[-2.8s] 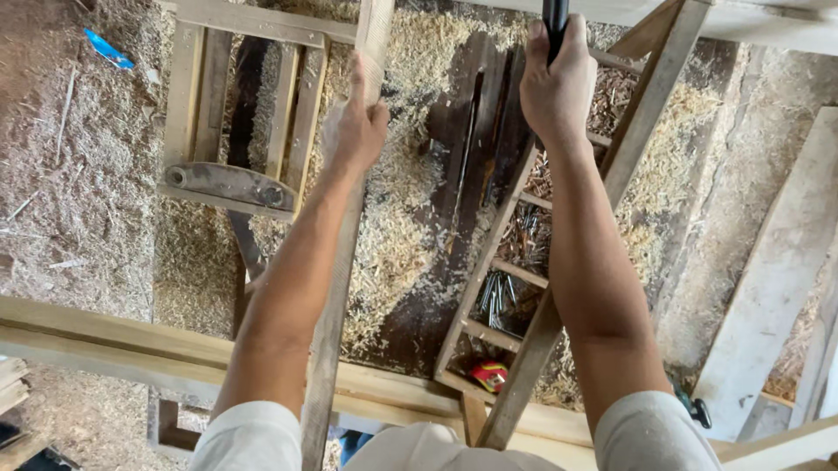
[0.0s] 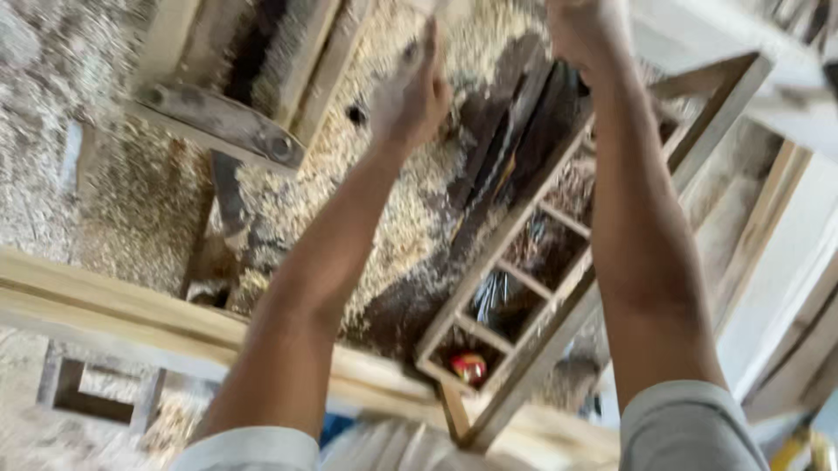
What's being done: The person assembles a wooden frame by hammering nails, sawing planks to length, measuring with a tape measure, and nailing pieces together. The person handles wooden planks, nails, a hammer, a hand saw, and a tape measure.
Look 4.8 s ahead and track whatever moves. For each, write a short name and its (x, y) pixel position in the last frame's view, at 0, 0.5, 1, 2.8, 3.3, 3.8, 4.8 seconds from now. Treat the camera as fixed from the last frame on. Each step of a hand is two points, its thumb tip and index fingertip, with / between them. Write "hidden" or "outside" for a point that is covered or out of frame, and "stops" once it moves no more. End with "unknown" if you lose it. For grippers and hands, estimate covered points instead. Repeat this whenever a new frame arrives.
narrow wooden strip: (448, 13) (310, 284) (310, 284) hidden hidden outside outside

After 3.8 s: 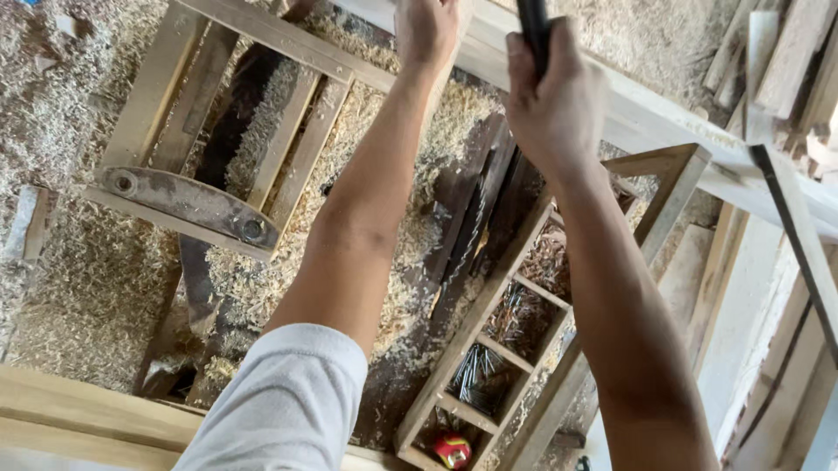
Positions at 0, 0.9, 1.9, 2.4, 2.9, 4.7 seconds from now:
black claw hammer: (533, 24) (502, 35) (495, 327) (376, 417) (339, 439) (339, 439)
narrow wooden strip: (449, 59) (450, 38) (352, 299) (296, 445) (291, 455) outside
red and yellow tape measure: (452, 451) (452, 451) (452, 451) (452, 451) (452, 451) outside
left hand: outside (452, 81)/(425, 57) unknown
right hand: (526, 44)/(535, 36) (498, 48)/(508, 56) (481, 365)/(452, 378) (370, 467)/(376, 444) outside/(476, 446) (561, 467)/outside

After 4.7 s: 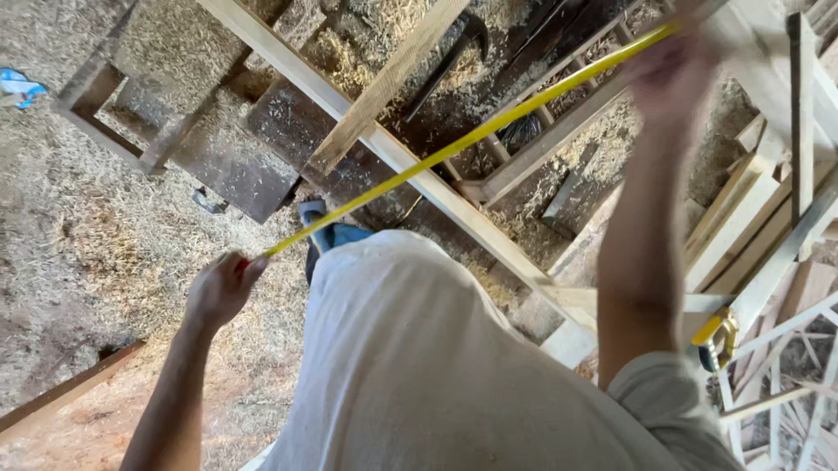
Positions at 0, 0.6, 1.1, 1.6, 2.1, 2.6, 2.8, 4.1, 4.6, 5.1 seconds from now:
red and yellow tape measure: (242, 267) (304, 245) (293, 256) (298, 238) (291, 224) stops
left hand: (272, 259)/(260, 274) (316, 241)/(303, 264) (307, 243)/(296, 259) (314, 223)/(303, 241) (308, 211)/(298, 226) stops
right hand: (644, 34)/(632, 48) (487, 30)/(478, 36) outside outside outside (583, 33)/(565, 44) (609, 59)/(587, 70) (372, 101)/(377, 96) (369, 106)/(374, 91) (369, 106)/(374, 101)

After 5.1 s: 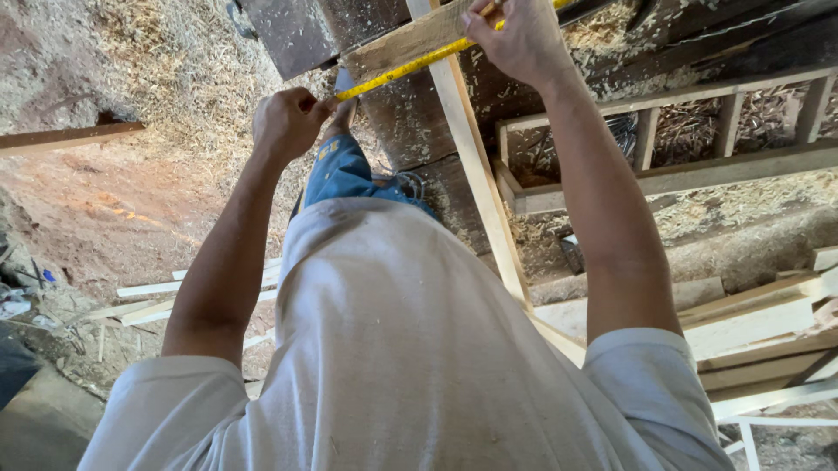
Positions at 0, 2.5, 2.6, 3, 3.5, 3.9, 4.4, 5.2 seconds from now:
black claw hammer: (585, 10) (585, 10) (585, 10) (585, 10) (585, 10) (585, 10) (585, 10) (629, 147)
narrow wooden strip: (406, 43) (406, 43) (406, 43) (406, 43) (406, 43) (406, 43) (406, 43) (501, 10)
red and yellow tape measure: (310, 105) (541, 170) stops
left hand: (335, 100)/(317, 114) (696, 128)/(672, 126) (695, 132)/(673, 130) (697, 137)/(682, 130) (671, 129)/(662, 125) (691, 118)/(673, 111) outside (450, 20)/(459, 12)

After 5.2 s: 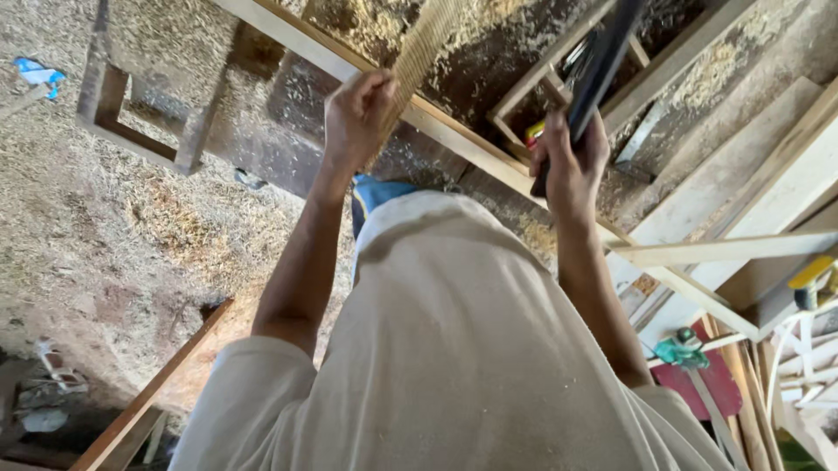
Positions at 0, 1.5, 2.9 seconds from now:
black claw hammer: (600, 72) (495, 152) (452, 211)
narrow wooden strip: (419, 55) (412, 54) (394, 90)
left hand: (388, 91)/(390, 80) (402, 121)/(364, 84) (390, 133)/(354, 99)
right hand: (554, 102)/(554, 106) (495, 194)/(508, 194) (461, 222)/(434, 240)

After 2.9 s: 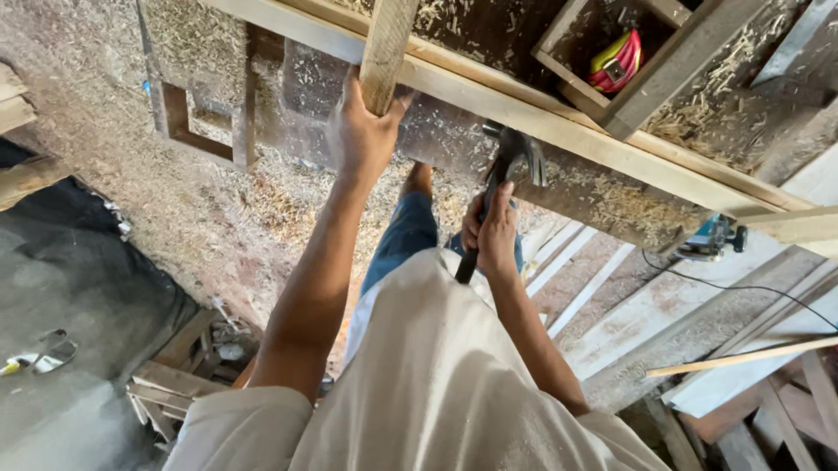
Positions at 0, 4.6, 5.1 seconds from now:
narrow wooden strip: (388, 50) outside outside

